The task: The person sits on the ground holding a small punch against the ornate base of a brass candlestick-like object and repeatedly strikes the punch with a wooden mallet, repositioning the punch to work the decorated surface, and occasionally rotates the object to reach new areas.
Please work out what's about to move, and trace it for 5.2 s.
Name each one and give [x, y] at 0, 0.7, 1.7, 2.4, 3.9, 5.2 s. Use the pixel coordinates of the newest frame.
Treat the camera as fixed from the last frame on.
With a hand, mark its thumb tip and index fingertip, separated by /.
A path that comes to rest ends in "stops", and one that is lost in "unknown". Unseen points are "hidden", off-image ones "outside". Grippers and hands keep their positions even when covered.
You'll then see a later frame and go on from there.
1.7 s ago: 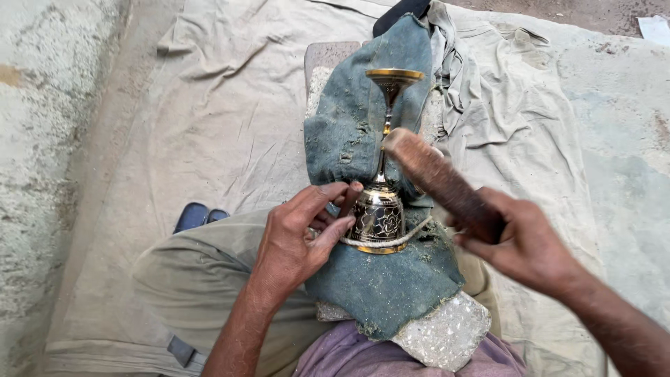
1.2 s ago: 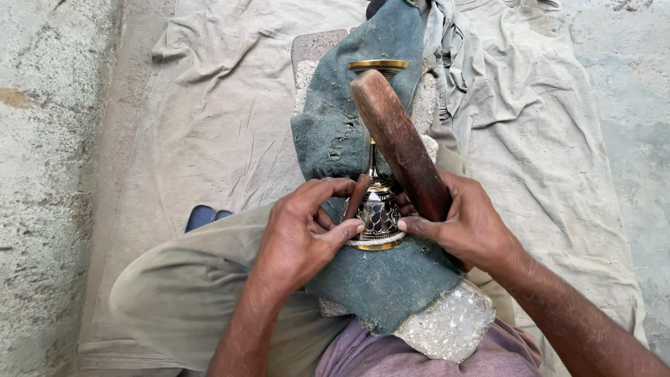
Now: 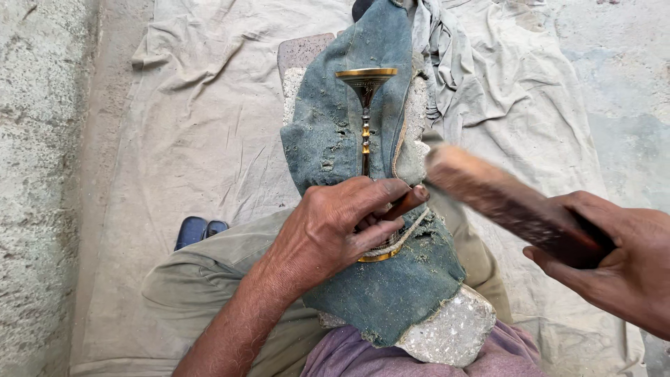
small brown-handled punch: [404, 204] [417, 200] [427, 210] [428, 214] [428, 216] [418, 193]
dark wooden mallet stick: [521, 209] [616, 175] [564, 228] [556, 238] [574, 241] [595, 185]
left hand: [400, 228]/[408, 185] [411, 231]/[422, 179] [416, 241]/[440, 187] [415, 244]/[441, 195] [409, 243]/[441, 201] [408, 223]/[426, 175]
right hand: [528, 258]/[547, 225] [545, 243]/[572, 228] [564, 272]/[587, 258] [550, 270]/[571, 251] [576, 271]/[580, 264] [551, 249]/[564, 224]

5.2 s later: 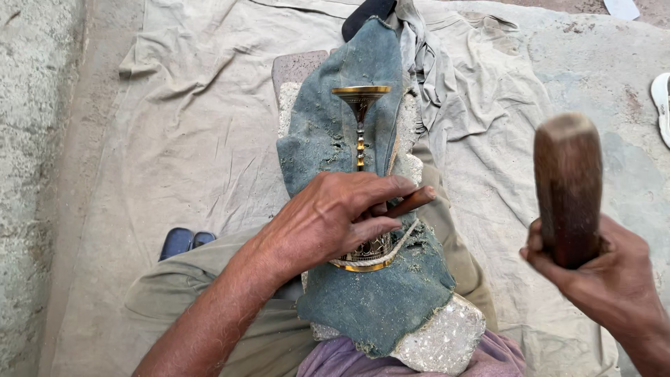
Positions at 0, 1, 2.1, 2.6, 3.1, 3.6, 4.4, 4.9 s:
small brown-handled punch: [408, 204] [422, 208] [421, 217] [420, 220] [421, 223] [425, 222] [380, 201] [354, 213]
dark wooden mallet stick: [569, 197] [602, 206] [525, 225] [518, 228] [555, 234] [618, 260] [517, 233] [522, 159]
left hand: [399, 234]/[415, 186] [405, 238]/[434, 191] [403, 245]/[433, 203] [400, 246]/[434, 209] [400, 246]/[436, 210] [406, 245]/[438, 206] [376, 233]/[387, 185] [370, 233]/[354, 198]
right hand: [532, 258]/[543, 234] [539, 242]/[551, 226] [534, 248]/[546, 229] [528, 250]/[537, 233] [525, 246]/[540, 231] [538, 248]/[557, 236] [491, 260]/[501, 237] [522, 212]/[527, 177]

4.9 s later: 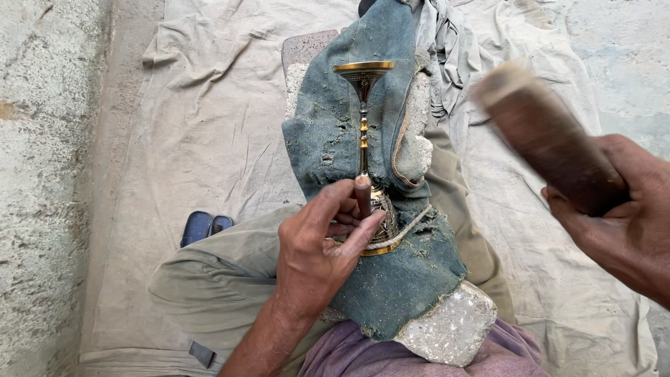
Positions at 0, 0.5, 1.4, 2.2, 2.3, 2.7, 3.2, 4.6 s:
small brown-handled punch: [363, 197] [368, 199] [376, 198] [388, 200] [383, 200] [392, 199] [400, 203] [402, 204]
dark wooden mallet stick: [550, 141] [479, 170] [505, 162] [567, 132] [500, 177] [509, 182] [510, 184] [521, 192]
left hand: [380, 217]/[363, 182] [382, 219]/[368, 180] [386, 224]/[375, 179] [389, 223]/[385, 182] [390, 223]/[387, 182] [392, 223]/[392, 183] [394, 226]/[401, 186] [395, 225]/[402, 185]
right hand: [547, 199]/[555, 162] [553, 194]/[534, 146] [553, 184]/[550, 149] [553, 208]/[547, 175] [556, 209]/[553, 172] [550, 206]/[548, 183] [558, 210]/[561, 185] [562, 222]/[563, 190]

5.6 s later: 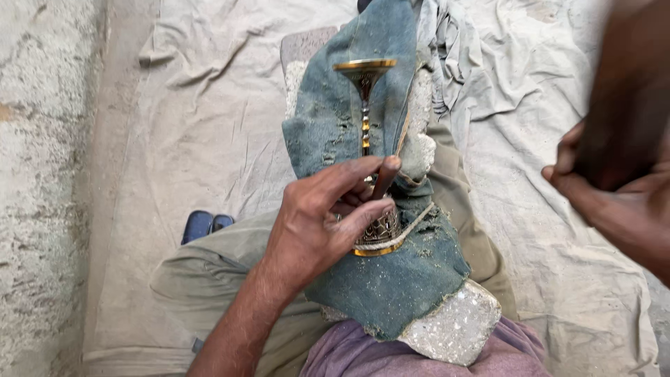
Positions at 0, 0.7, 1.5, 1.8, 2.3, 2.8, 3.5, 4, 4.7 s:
small brown-handled punch: [384, 178] [397, 184] [416, 186] [415, 188] [395, 195] [379, 197] [366, 202] [380, 204] [387, 200]
dark wooden mallet stick: [626, 99] [505, 163] [611, 155] [607, 202] [552, 187] [571, 156] [520, 192] [521, 198] [571, 180]
left hand: [393, 212]/[389, 161] [391, 217]/[399, 164] [400, 216]/[428, 167] [396, 219]/[419, 170] [395, 227]/[403, 180] [389, 221]/[378, 183] [378, 222]/[366, 189] [386, 224]/[377, 192] [385, 224]/[383, 184]
right hand: [551, 174]/[563, 144] [546, 188]/[545, 164] [523, 206]/[536, 187] [538, 198]/[558, 178] [502, 230]/[510, 197] [521, 241]/[543, 205] [520, 232]/[510, 173] [505, 232]/[492, 184] [510, 240]/[522, 192]

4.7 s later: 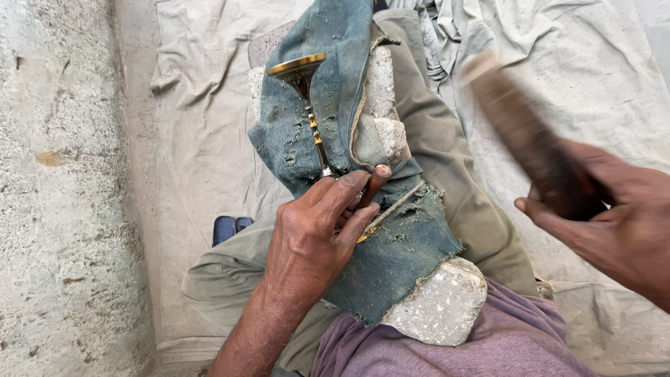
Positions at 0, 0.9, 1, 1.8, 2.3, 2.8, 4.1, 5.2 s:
engraved brass goblet: [321, 156] [321, 156] [321, 156] [330, 157] [342, 156] [324, 158] stops
small brown-handled punch: [373, 186] [372, 188] [372, 183] [357, 206] [349, 218] [330, 228] [362, 197] [373, 196]
dark wooden mallet stick: [536, 145] [506, 151] [620, 141] [454, 227] [438, 247] [438, 247] [466, 157] [485, 171]
left hand: [376, 211]/[366, 172] [376, 212]/[365, 174] [376, 207]/[364, 171] [330, 242]/[324, 217] [355, 242]/[351, 206] [347, 239]/[341, 212] [372, 212]/[355, 179] [380, 215]/[370, 175]
right hand: [521, 209]/[528, 156] [513, 194]/[525, 156] [535, 157]/[567, 105] [468, 227]/[466, 208] [394, 218]/[404, 184] [483, 194]/[473, 168] [571, 164]/[546, 118] [578, 172]/[570, 141]

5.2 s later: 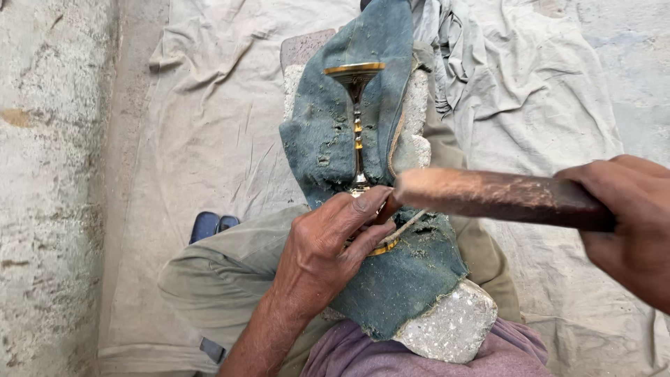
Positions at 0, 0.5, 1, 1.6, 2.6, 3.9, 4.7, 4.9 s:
small brown-handled punch: [387, 209] [393, 208] [399, 209] [398, 204] [383, 196] [350, 197] [359, 196] [361, 198]
dark wooden mallet stick: [511, 199] [512, 193] [539, 189] [634, 191] [499, 173] [476, 152] [478, 165] [492, 172]
left hand: [391, 229]/[389, 188] [392, 230]/[395, 190] [393, 233]/[399, 193] [396, 226]/[397, 186] [387, 218]/[381, 173] [364, 213]/[344, 177] [372, 214]/[356, 177] [374, 214]/[359, 176]
right hand: [563, 214]/[561, 185] [564, 223]/[564, 187] [552, 210]/[560, 193] [561, 220]/[577, 211] [545, 196]/[539, 167] [532, 187]/[520, 157] [512, 184]/[502, 143] [517, 185]/[504, 143]

